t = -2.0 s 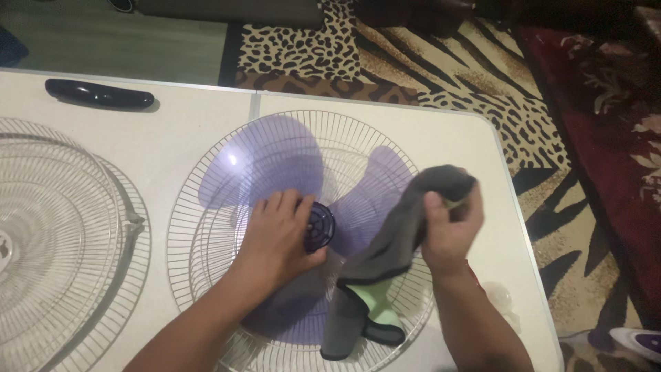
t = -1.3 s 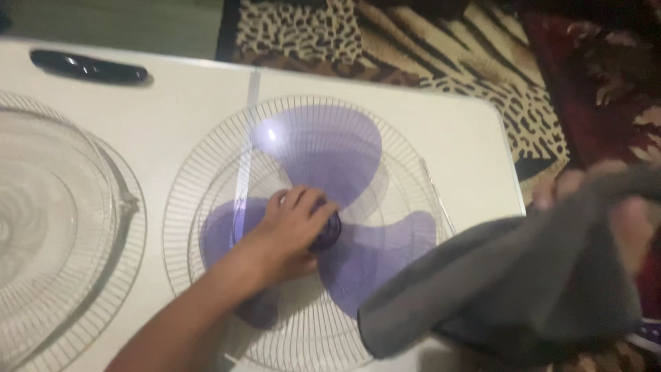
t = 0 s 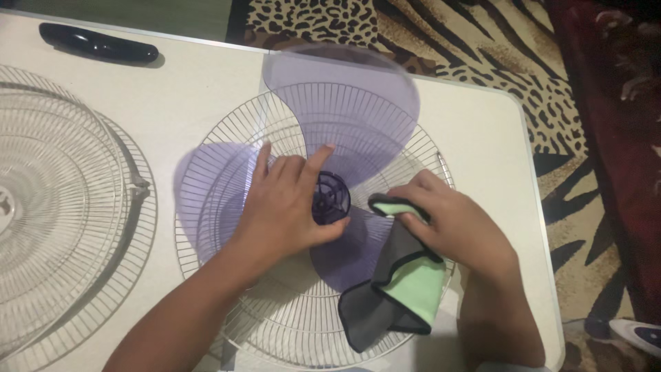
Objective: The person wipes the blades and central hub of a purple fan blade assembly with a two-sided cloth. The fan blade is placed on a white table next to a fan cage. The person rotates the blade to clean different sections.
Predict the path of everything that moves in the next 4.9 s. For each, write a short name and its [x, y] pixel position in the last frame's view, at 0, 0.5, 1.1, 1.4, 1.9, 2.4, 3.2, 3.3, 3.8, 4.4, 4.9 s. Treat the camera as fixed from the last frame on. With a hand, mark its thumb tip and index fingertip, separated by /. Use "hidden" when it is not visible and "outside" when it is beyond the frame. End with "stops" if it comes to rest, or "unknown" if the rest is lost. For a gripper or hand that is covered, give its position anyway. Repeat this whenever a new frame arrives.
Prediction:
purple fan blade assembly: [325, 198] [321, 188] [325, 194] [318, 184] [315, 178] [315, 179] [312, 186] [312, 187] [315, 190] [327, 187] [285, 195]
gray and green cloth: [398, 277] [390, 267] [390, 277] [390, 271] [391, 250] [395, 251] [391, 251] [390, 251] [385, 269] [391, 263] [354, 272]
left hand: [341, 225]/[324, 146] [340, 210]/[314, 134] [343, 217]/[324, 145] [336, 207]/[317, 138] [331, 201]/[313, 138] [324, 211]/[336, 160] [323, 211]/[329, 162] [323, 212]/[329, 164] [325, 215]/[332, 168] [334, 215]/[347, 171] [296, 228]/[306, 174]
right hand: [401, 219]/[390, 197] [377, 207]/[371, 182] [371, 220]/[369, 195] [374, 207]/[381, 194] [383, 181]/[395, 179] [384, 182]/[400, 184] [389, 173]/[397, 172] [386, 178]/[395, 176] [364, 216]/[356, 187] [420, 197]/[424, 174] [353, 217]/[335, 192]

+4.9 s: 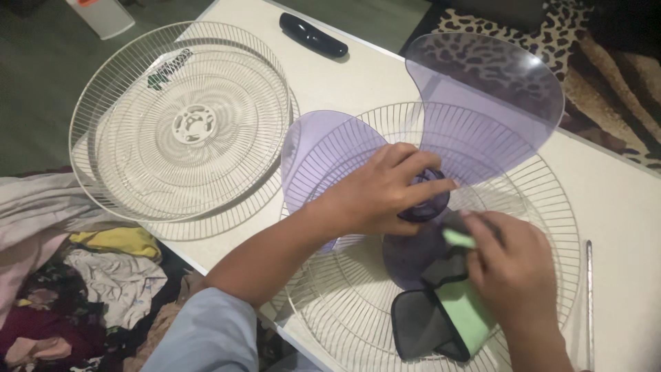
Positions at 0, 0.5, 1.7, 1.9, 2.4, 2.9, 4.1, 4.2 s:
purple fan blade assembly: [422, 194] [423, 189] [422, 194] [421, 194] [419, 194] [420, 188] [423, 179] [419, 189]
gray and green cloth: [449, 298] [449, 286] [461, 311] [464, 305] [459, 310] [468, 287] stops
left hand: [416, 227]/[452, 184] [417, 214]/[452, 177] [418, 223]/[449, 182] [418, 224]/[449, 184] [417, 224]/[445, 183] [422, 213]/[443, 177] [434, 213]/[441, 152] [435, 221]/[444, 160]
right hand: [473, 248]/[468, 215] [466, 246]/[455, 215] [461, 244]/[462, 214] [483, 230]/[490, 224] [464, 241]/[471, 230] [505, 224]/[518, 208] [578, 244]/[555, 242] [574, 241]/[554, 239]

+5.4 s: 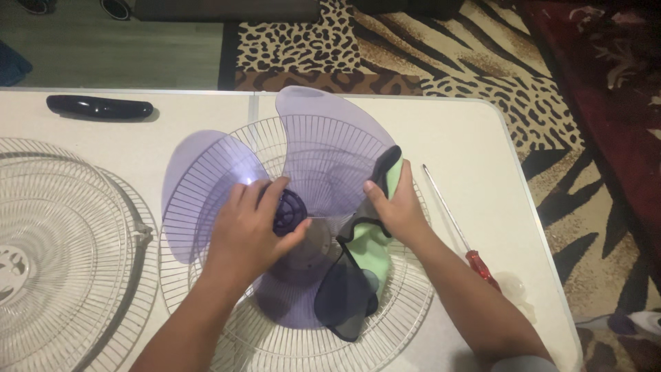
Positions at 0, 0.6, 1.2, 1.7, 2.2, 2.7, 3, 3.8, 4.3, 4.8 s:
purple fan blade assembly: [286, 214] [306, 231] [303, 224] [307, 222] [304, 224] [307, 230] [302, 226] [280, 205] [264, 195] [286, 207]
gray and green cloth: [364, 250] [364, 247] [366, 252] [359, 270] [384, 228] [361, 264] [365, 267] [369, 271] [366, 252] [366, 274]
left hand: [305, 224]/[282, 179] [315, 270]/[321, 209] [316, 256]/[314, 202] [319, 255]/[316, 202] [318, 256]/[315, 203] [312, 256]/[313, 204] [311, 252]/[312, 203] [294, 231]/[294, 186] [281, 218]/[274, 170] [296, 234]/[303, 193]
right hand: [369, 184]/[385, 158] [374, 174]/[378, 167] [367, 182]/[368, 176] [356, 231]/[343, 230] [464, 156]/[434, 155] [333, 244]/[336, 222] [343, 251]/[345, 239] [357, 240]/[346, 227] [362, 209]/[357, 195] [337, 247]/[342, 230]

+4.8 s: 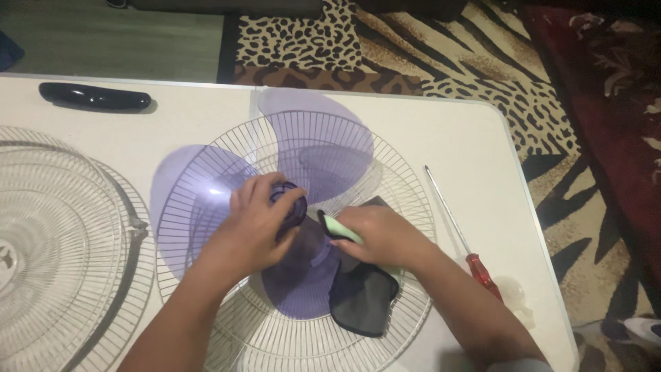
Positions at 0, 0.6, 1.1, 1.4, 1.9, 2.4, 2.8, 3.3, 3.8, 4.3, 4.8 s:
purple fan blade assembly: [285, 206] [283, 208] [287, 209] [302, 210] [337, 211] [323, 209] [342, 221] [318, 209] [305, 203] [284, 184] [274, 179]
gray and green cloth: [364, 275] [367, 276] [366, 281] [378, 272] [407, 260] [418, 251] [400, 269] [390, 266] [380, 238] [410, 195] [382, 218]
left hand: [295, 234]/[302, 192] [296, 230]/[282, 176] [298, 232]/[291, 184] [316, 230]/[305, 181] [353, 230]/[344, 179] [343, 228]/[325, 171] [351, 246]/[352, 190] [334, 228]/[328, 181] [325, 215]/[314, 170] [311, 197]/[277, 148] [301, 188]/[258, 139]
right hand: [335, 247]/[341, 230] [341, 250]/[355, 241] [341, 249]/[347, 238] [363, 236]/[366, 224] [393, 234]/[398, 219] [417, 220]/[417, 209] [369, 244]/[381, 232] [357, 226]/[362, 216] [371, 197]/[375, 189] [466, 170]/[452, 156] [400, 183]/[391, 175]

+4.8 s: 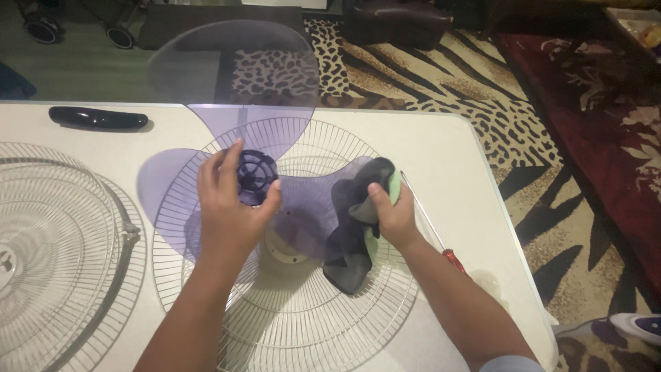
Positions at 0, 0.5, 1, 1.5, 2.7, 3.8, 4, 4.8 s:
purple fan blade assembly: [253, 179] [264, 205] [268, 219] [269, 218] [236, 211] [303, 221] [302, 213] [295, 208]
gray and green cloth: [359, 220] [364, 223] [362, 227] [364, 219] [353, 237] [371, 229] [371, 227] [381, 219]
left hand: [278, 187]/[239, 144] [315, 238]/[310, 182] [313, 229]/[311, 201] [305, 212]/[294, 202] [272, 198]/[259, 188] [325, 252]/[308, 183] [325, 246]/[301, 179] [312, 230]/[277, 186]
right hand: [373, 186]/[366, 181] [387, 180]/[376, 180] [382, 187]/[371, 185] [386, 182]/[380, 175] [351, 219]/[347, 207] [403, 171]/[391, 176] [406, 169]/[392, 174] [439, 168]/[413, 168]

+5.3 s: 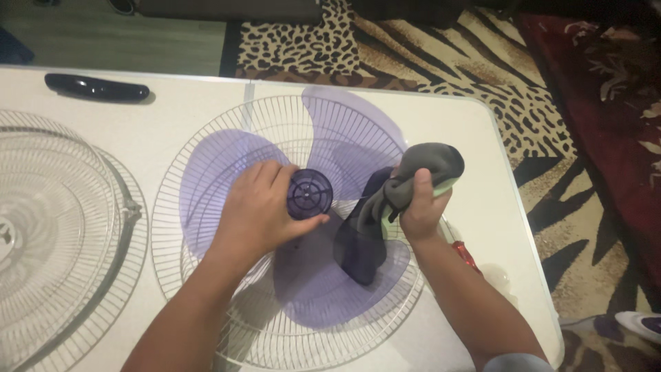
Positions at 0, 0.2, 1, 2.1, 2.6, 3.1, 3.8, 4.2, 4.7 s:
gray and green cloth: [391, 205] [386, 213] [363, 206] [370, 207] stops
left hand: [321, 221]/[294, 172] [321, 220]/[295, 169] [318, 224]/[302, 172] stops
right hand: [424, 171]/[414, 161] [415, 182]/[407, 171] [340, 214]/[330, 189] [332, 214]/[331, 190] [333, 221]/[329, 191] [333, 219]/[331, 194] [334, 215]/[329, 193] [338, 219]/[328, 193] [337, 220]/[331, 199]

